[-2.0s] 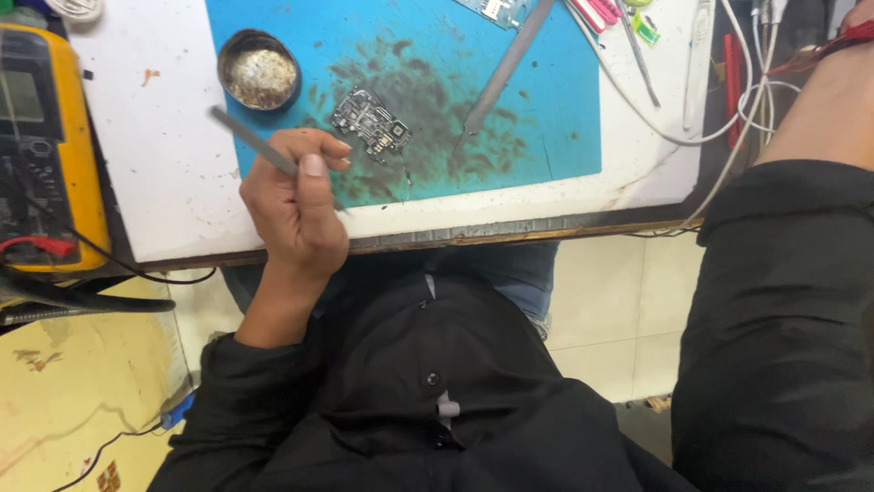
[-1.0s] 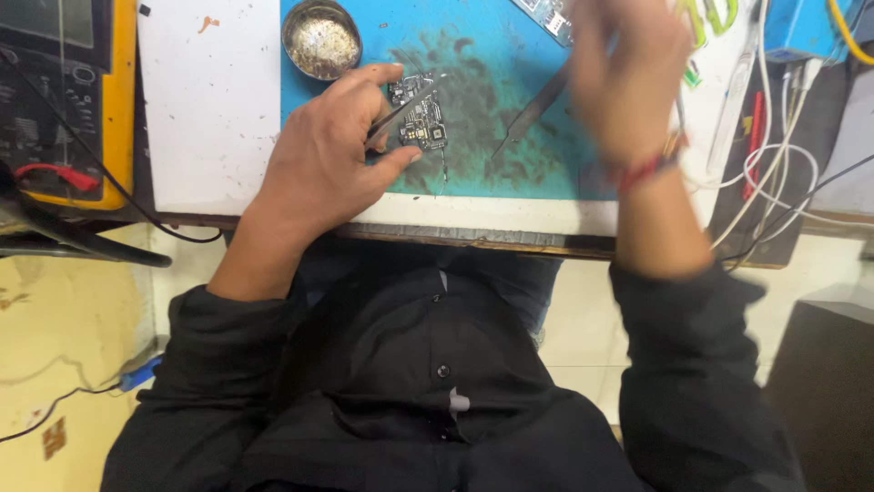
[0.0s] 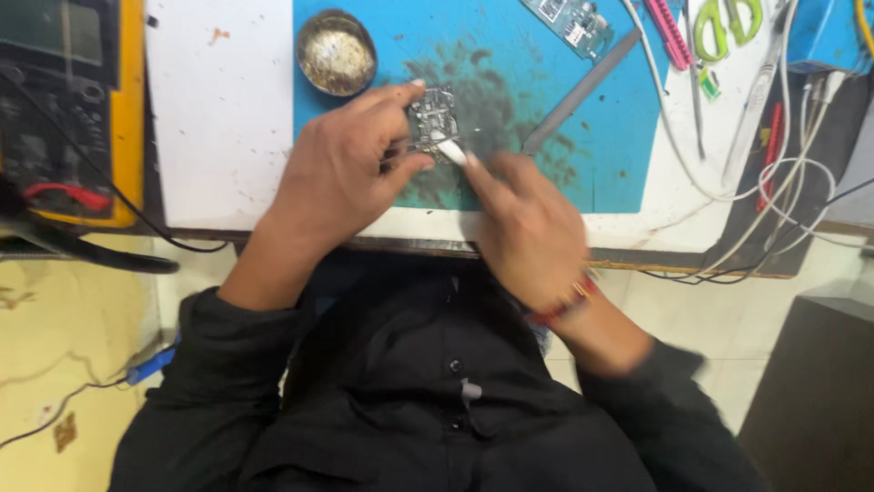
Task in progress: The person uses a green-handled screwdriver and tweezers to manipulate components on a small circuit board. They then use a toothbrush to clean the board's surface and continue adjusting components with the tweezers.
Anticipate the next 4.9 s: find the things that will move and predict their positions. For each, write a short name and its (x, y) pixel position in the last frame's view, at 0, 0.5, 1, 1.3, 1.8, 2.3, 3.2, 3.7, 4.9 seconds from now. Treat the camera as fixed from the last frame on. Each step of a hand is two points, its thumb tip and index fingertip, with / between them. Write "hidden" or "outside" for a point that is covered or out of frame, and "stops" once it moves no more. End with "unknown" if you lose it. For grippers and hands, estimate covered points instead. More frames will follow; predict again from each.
small black circuit board: (433, 119) (433, 116) (440, 121) (436, 115) (442, 122) (453, 117) (455, 96) (456, 93) (457, 88)
metal tweezers: hidden hidden hidden hidden hidden hidden (558, 188) (523, 173) (521, 169)
red and white toothbrush: (464, 163) (455, 135) (466, 149) (455, 136) (470, 158) (474, 98) (548, 86) stops
left hand: (431, 166)/(379, 155) (432, 167)/(382, 157) (434, 168)/(387, 163) (436, 164)/(388, 156) (437, 169)/(390, 162) (432, 161)/(376, 160) (444, 145)/(421, 90) (438, 141)/(429, 96) (439, 135)/(433, 101)
right hand: (491, 202)/(470, 158) (496, 213)/(477, 160) (487, 211)/(467, 156) (490, 222)/(475, 170) (498, 203)/(468, 159) (507, 145)/(490, 113) (518, 165)/(532, 150) (490, 160)/(496, 136) (487, 149)/(494, 129)

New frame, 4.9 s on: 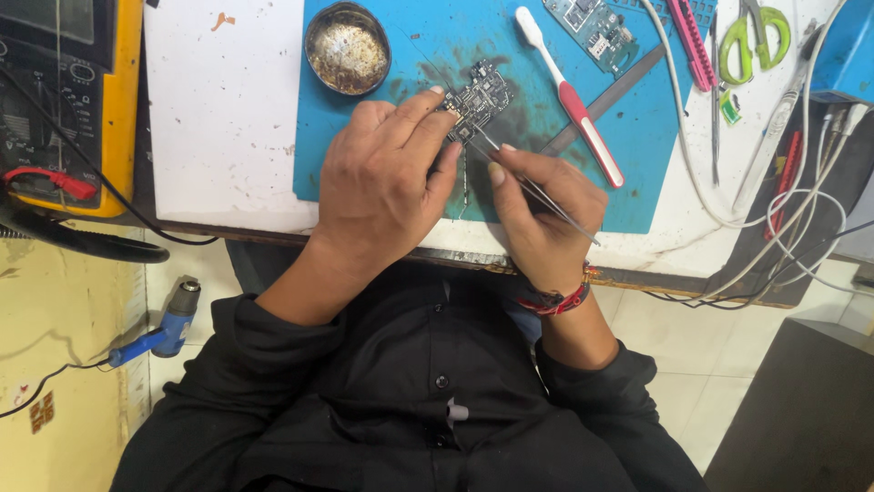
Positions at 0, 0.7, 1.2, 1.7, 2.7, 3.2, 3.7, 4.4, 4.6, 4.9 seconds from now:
small black circuit board: (475, 100) (482, 108) (473, 130) (472, 122) (474, 122) (473, 122) (473, 124) (458, 117) stops
metal tweezers: (535, 189) (560, 186) (538, 184) (536, 188) (535, 192) (532, 192) (556, 188) (520, 204) stops
left hand: (453, 149)/(450, 114) (470, 153)/(465, 98) (439, 174)/(442, 129) (439, 178)/(438, 151) (443, 180)/(441, 153) (442, 179)/(441, 153) (443, 171)/(442, 131) (439, 179)/(431, 154) stops
right hand: (502, 165)/(511, 146) (526, 172)/(540, 146) (500, 173)/(510, 152) (496, 164)/(504, 148) (494, 169)/(501, 154) (495, 169)/(501, 157) (519, 163)/(530, 144) (483, 182)/(487, 165) stops

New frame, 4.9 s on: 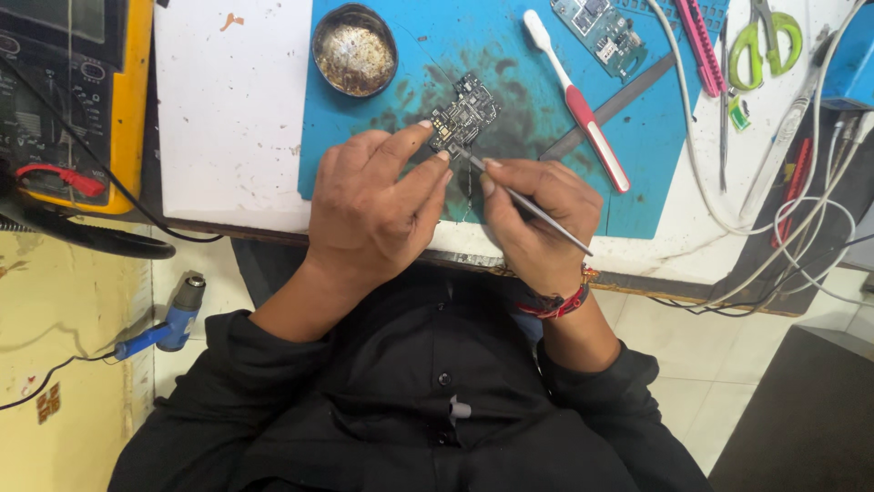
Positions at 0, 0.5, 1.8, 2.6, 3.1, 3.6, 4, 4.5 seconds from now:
small black circuit board: (462, 115) (463, 116) (463, 117) (470, 135) stops
metal tweezers: (524, 201) (528, 202) (530, 204) (557, 206) (558, 224) (551, 197) (558, 208) (562, 203)
left hand: (441, 179)/(440, 155) (440, 178)/(440, 157) (440, 180)/(442, 157) (379, 90)/(344, 18) unknown
right hand: (489, 181)/(491, 169) (492, 180)/(494, 168) (495, 180)/(499, 170) (518, 178)/(528, 164) (515, 174)/(528, 154) (523, 178)/(530, 163) (513, 173)/(508, 177) (547, 164)/(542, 160)

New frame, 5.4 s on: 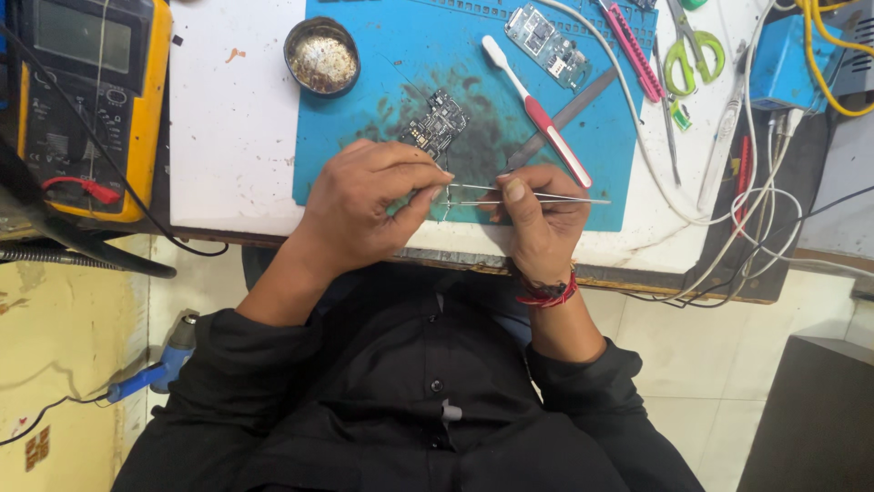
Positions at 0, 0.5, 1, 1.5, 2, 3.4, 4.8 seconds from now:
metal tweezers: (530, 195) (537, 179) (510, 187) (502, 191) stops
left hand: (436, 192)/(445, 178) (422, 169)/(401, 160) (427, 189)/(421, 164) stops
right hand: (508, 163)/(497, 165) (508, 151)/(518, 137) (474, 155)/(482, 142) (470, 166)/(477, 156) (473, 175)/(478, 165) stops

